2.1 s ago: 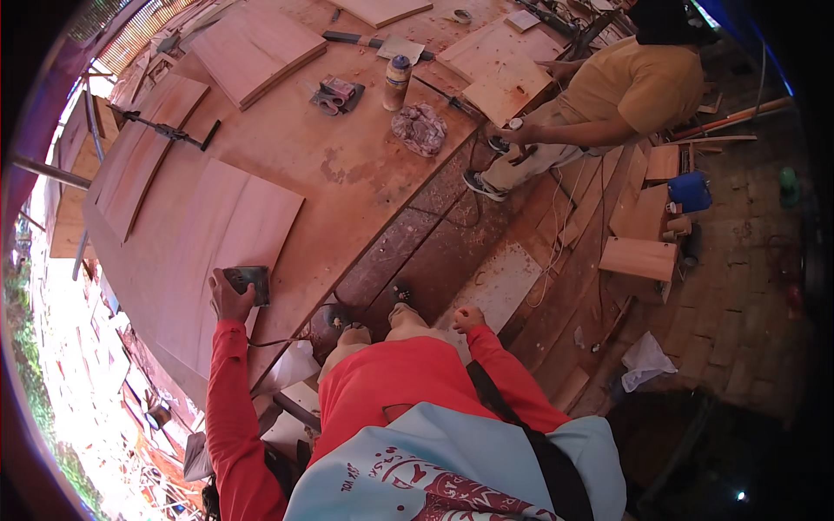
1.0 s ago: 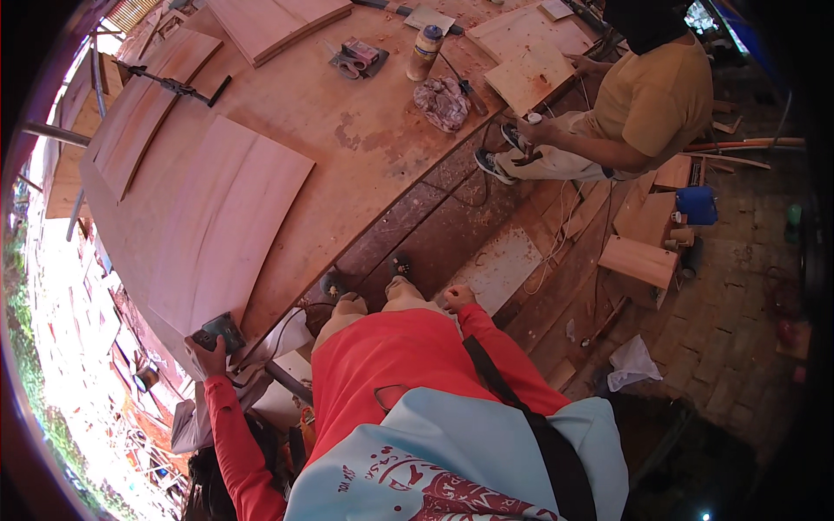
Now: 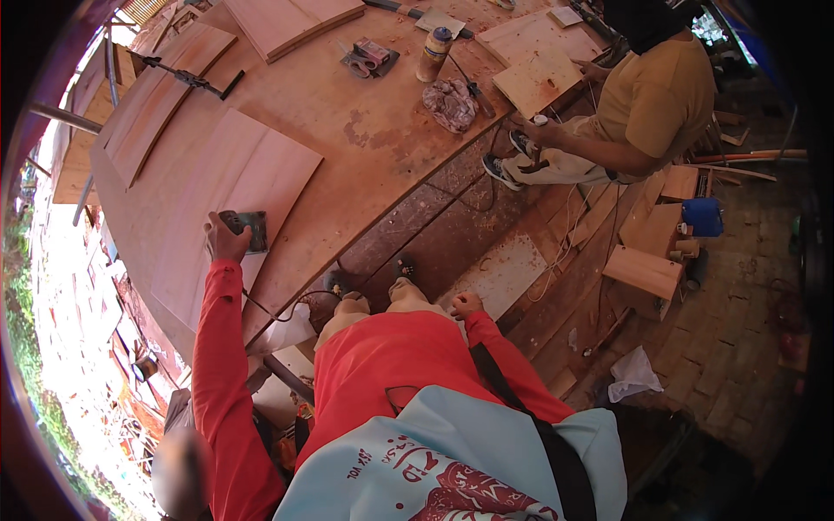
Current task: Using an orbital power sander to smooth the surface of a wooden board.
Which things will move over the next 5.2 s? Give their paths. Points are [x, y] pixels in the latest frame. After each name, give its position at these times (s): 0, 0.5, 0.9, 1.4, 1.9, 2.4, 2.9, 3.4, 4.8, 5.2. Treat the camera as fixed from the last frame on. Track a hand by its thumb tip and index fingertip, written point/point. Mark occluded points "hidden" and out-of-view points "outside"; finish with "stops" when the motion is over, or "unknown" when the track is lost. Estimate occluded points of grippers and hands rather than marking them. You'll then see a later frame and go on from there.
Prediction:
dark green corded orbital sander: [244, 231] [244, 234] [227, 271] [212, 322] [206, 319] [219, 299] [239, 249] [263, 199] [292, 174] [252, 216]
left hand: [245, 228]/[218, 217] [245, 232]/[219, 219] [228, 271]/[203, 263] [213, 322]/[191, 320] [205, 318]/[185, 318] [220, 301]/[196, 294] [241, 251]/[217, 234] [264, 198]/[242, 178] [293, 175]/[272, 153] [253, 217]/[230, 204]
right hand: [453, 300]/[452, 300] [455, 304]/[454, 305] [452, 301]/[451, 302] [450, 298]/[449, 299] [447, 292]/[447, 295] [439, 302]/[438, 301] [433, 304]/[432, 304] [451, 306]/[450, 309] [456, 290]/[455, 292] [452, 286]/[452, 287]

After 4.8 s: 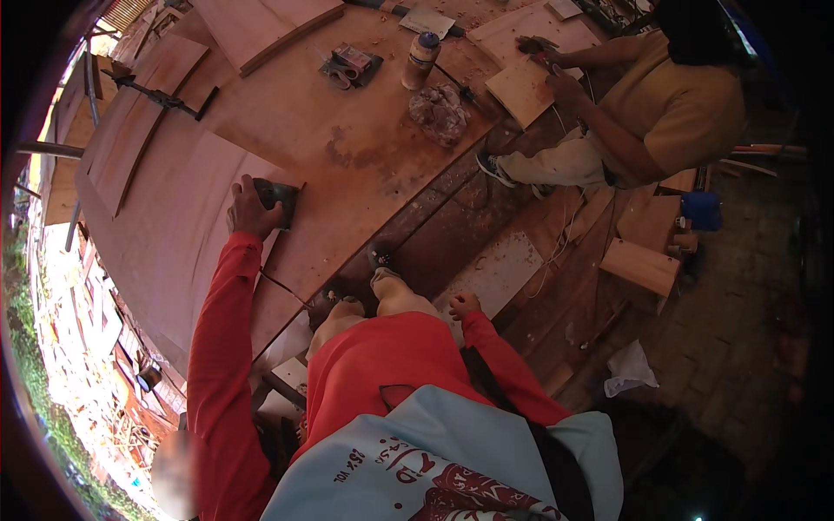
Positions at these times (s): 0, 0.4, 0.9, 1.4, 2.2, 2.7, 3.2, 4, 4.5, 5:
dark green corded orbital sander: [274, 202] [238, 246] [217, 300] [208, 336] [222, 314] [249, 259] [281, 195] [242, 253] [226, 308] [214, 351]
left hand: [275, 203]/[251, 181] [240, 247]/[214, 236] [217, 300]/[193, 296] [209, 337]/[187, 336] [224, 316]/[200, 311] [253, 262]/[226, 247] [284, 194]/[260, 174] [242, 252]/[216, 241] [225, 312]/[195, 309] [215, 348]/[194, 358]
right hand: [450, 300]/[449, 300] [445, 296]/[446, 296] [441, 270]/[441, 272] [431, 290]/[431, 290] [436, 290]/[435, 290] [439, 295]/[438, 294] [449, 292]/[448, 293] [441, 281]/[441, 282] [437, 291]/[436, 291] [436, 266]/[434, 267]

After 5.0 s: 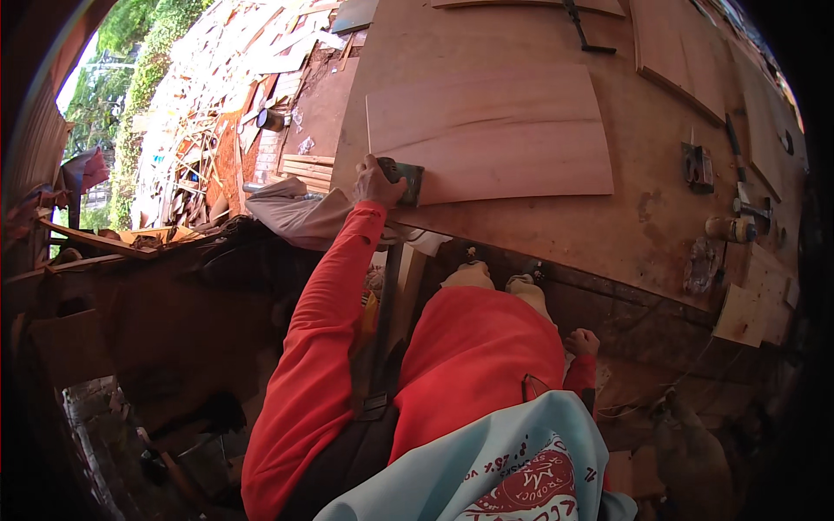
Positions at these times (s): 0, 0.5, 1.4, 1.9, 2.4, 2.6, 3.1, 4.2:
dark green corded orbital sander: [399, 180] [376, 147] [398, 91] [467, 79] [533, 74] [557, 75] [579, 76] [535, 98]
left hand: [403, 179]/[375, 162] [378, 143]/[349, 130] [401, 83]/[375, 68] [470, 75]/[447, 51] [537, 70]/[520, 41] [561, 73]/[552, 43] [579, 73]/[583, 47] [535, 97]/[535, 69]
right hand: [575, 330]/[572, 329] [565, 338]/[563, 338] [544, 352]/[543, 350] [557, 350]/[554, 349] [560, 350]/[557, 348] [564, 353]/[562, 351] [547, 352]/[544, 351] [528, 345]/[526, 345]

